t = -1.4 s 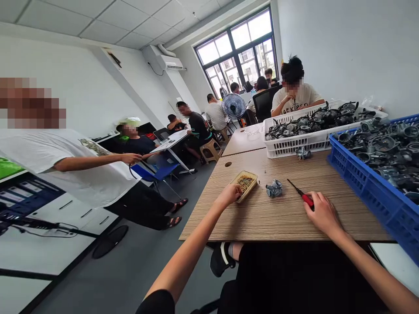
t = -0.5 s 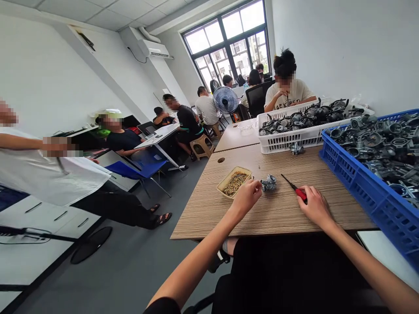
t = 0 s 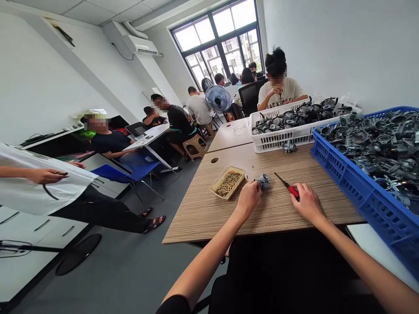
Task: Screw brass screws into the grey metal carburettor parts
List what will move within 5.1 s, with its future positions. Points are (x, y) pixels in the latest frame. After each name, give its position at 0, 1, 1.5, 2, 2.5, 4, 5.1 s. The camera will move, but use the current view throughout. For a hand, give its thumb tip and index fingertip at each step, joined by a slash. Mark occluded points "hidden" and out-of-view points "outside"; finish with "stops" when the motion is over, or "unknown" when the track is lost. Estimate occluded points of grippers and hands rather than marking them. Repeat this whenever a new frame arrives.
grey metal carburettor part: (263, 182) (263, 180) (262, 180) (261, 181) (261, 181) (255, 181) (254, 181)
left hand: (257, 189)/(260, 191) (266, 186)/(266, 185) (265, 185)/(264, 183) (263, 186)/(263, 183) (263, 186)/(263, 183) (259, 187)/(253, 174) (260, 186)/(253, 174)
right hand: (293, 193)/(292, 189) (293, 193)/(291, 189) (293, 193)/(291, 189) (298, 184)/(297, 186) (291, 187)/(291, 191) (290, 194)/(294, 192) (289, 196)/(293, 194)

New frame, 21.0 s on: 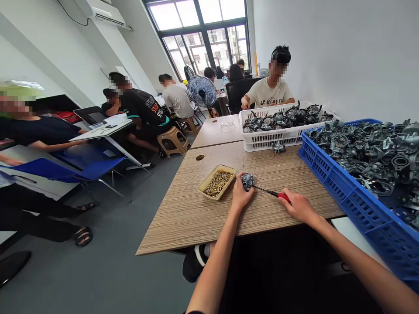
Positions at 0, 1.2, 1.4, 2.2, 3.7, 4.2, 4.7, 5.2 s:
left hand: (250, 187)/(246, 174) (250, 186)/(245, 173) (250, 186)/(246, 173) (244, 178)/(247, 173) (245, 181)/(247, 177) stops
right hand: (280, 198)/(284, 201) (282, 195)/(286, 199) (283, 194)/(286, 195) (249, 172)/(252, 169) unknown

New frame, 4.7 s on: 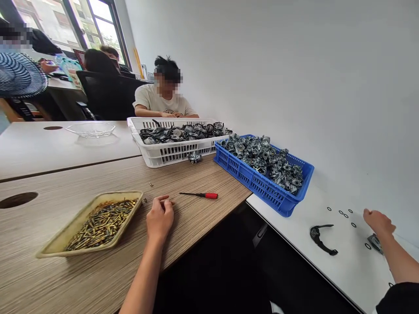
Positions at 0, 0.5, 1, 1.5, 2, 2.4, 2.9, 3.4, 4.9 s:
grey metal carburettor part: hidden hidden hidden hidden hidden hidden (277, 171) (280, 157) (182, 197)
left hand: (168, 201)/(169, 197) (167, 201)/(170, 197) (168, 201)/(171, 197) (168, 201)/(172, 197) (167, 202)/(171, 198) (167, 202)/(171, 198) (168, 201)/(172, 197) (169, 201)/(172, 197) (182, 200)/(179, 194)
right hand: (361, 200)/(358, 208) (284, 167)/(287, 172) (269, 180)/(274, 179) (272, 183)/(274, 181) (272, 180)/(275, 180) (272, 176)/(274, 177) (273, 174)/(275, 175) (275, 160)/(278, 159) (184, 182)/(189, 182)

